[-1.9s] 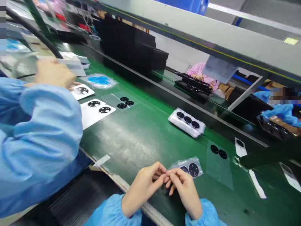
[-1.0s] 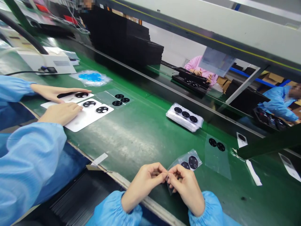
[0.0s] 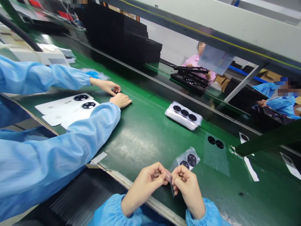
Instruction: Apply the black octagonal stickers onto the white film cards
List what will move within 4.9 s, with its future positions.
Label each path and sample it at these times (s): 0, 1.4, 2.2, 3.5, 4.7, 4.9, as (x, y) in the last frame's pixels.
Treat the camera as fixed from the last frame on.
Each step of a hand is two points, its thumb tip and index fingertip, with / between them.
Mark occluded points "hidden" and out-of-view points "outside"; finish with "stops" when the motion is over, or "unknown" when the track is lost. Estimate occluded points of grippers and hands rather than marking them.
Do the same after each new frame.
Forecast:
clear sheet of black octagonal stickers: (184, 166) (185, 186) (181, 196) (190, 190) (189, 189) (188, 188)
left hand: (170, 174)/(166, 178) (184, 178)/(181, 181) (189, 187)/(185, 189) (188, 181)/(183, 186) (196, 158)/(192, 164) (195, 159)/(190, 162)
right hand: (169, 174)/(173, 179) (195, 209)/(188, 211) (192, 181)/(188, 188) (199, 166)/(197, 160) (198, 157)/(195, 161) (197, 157)/(194, 162)

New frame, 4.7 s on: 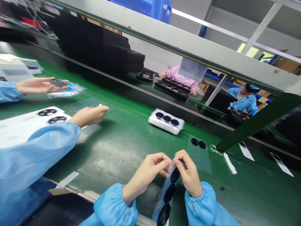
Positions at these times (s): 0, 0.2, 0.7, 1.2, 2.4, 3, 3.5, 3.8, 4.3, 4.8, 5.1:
clear sheet of black octagonal stickers: (168, 193) (167, 192) (168, 196) (168, 201) (167, 199) (172, 192) (187, 173) (195, 162) (210, 173) (199, 163) (198, 163)
clear protective cover film: hidden hidden hidden hidden hidden hidden hidden hidden (210, 173) (199, 163) (198, 163)
left hand: (174, 161)/(171, 167) (173, 162)/(169, 166) (169, 165)/(166, 166) (174, 169)/(170, 171) (172, 169)/(174, 174) (169, 167)/(169, 172) (187, 137)/(191, 144) (202, 126)/(208, 136) (206, 152)/(203, 155) (195, 144)/(193, 142) (194, 144)/(193, 142)
right hand: (176, 160)/(175, 165) (176, 160)/(174, 165) (175, 166)/(169, 165) (175, 173)/(167, 177) (171, 176)/(172, 180) (178, 172)/(168, 172) (205, 150)/(202, 153) (217, 138)/(212, 141) (217, 156)/(217, 160) (207, 157)/(208, 155) (206, 156)/(206, 150)

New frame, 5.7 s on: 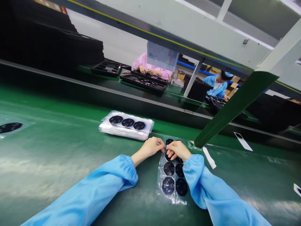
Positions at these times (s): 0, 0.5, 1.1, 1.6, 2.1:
left hand: (167, 147)/(166, 145) (167, 148)/(166, 146) (166, 147)/(166, 141) (176, 153)/(176, 148) (174, 153)/(181, 153)
right hand: (164, 146)/(164, 148) (163, 147)/(163, 147) (172, 156)/(174, 159) (179, 162)/(178, 165) (185, 169)/(182, 170)

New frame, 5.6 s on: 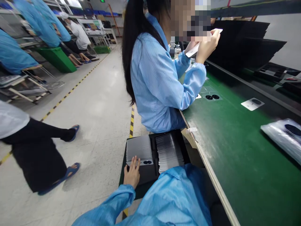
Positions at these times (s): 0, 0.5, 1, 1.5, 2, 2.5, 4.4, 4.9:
white phone-shaped film card: hidden (142, 161) (217, 189) (240, 184) (233, 170) stops
white phone-shaped film card: hidden hidden hidden outside outside (263, 209) (250, 208) (250, 208)
left hand: (136, 170)/(141, 158) (142, 165)/(141, 161) (220, 184)/(212, 178) (263, 180)/(251, 172) (286, 219)/(275, 195) (254, 192)/(261, 186) unknown

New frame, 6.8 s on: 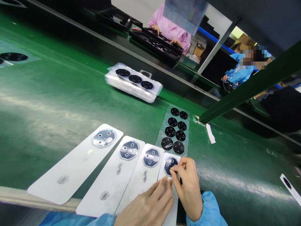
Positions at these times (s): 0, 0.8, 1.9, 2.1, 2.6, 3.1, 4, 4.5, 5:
left hand: (167, 205)/(170, 192) (166, 205)/(171, 193) (158, 195)/(165, 182) (158, 195)/(165, 182) (159, 195)/(165, 180) (158, 198)/(166, 181) (149, 212)/(158, 203) outside/(143, 212) (137, 211)/(143, 205)
right hand: (176, 170)/(171, 173) (177, 168)/(174, 172) (173, 165)/(169, 167) (174, 163)/(169, 166) (171, 162)/(167, 166) (172, 161)/(169, 165) (160, 201)/(154, 205) (146, 216)/(142, 193) unknown

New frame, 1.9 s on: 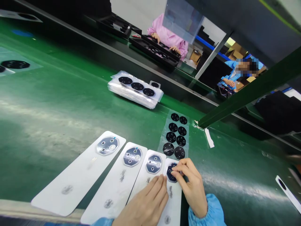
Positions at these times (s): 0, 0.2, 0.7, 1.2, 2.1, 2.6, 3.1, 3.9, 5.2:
left hand: (163, 202)/(169, 188) (163, 202)/(168, 188) (164, 201)/(169, 186) (163, 204)/(169, 187) (157, 219)/(164, 210) outside/(151, 219) (146, 218)/(150, 212) (139, 199)/(149, 185) (137, 199)/(149, 184)
right hand: (176, 170)/(172, 172) (177, 169)/(172, 171) (174, 168)/(170, 172) (174, 166)/(171, 171) (166, 207)/(159, 212) (153, 223)/(149, 200) unknown

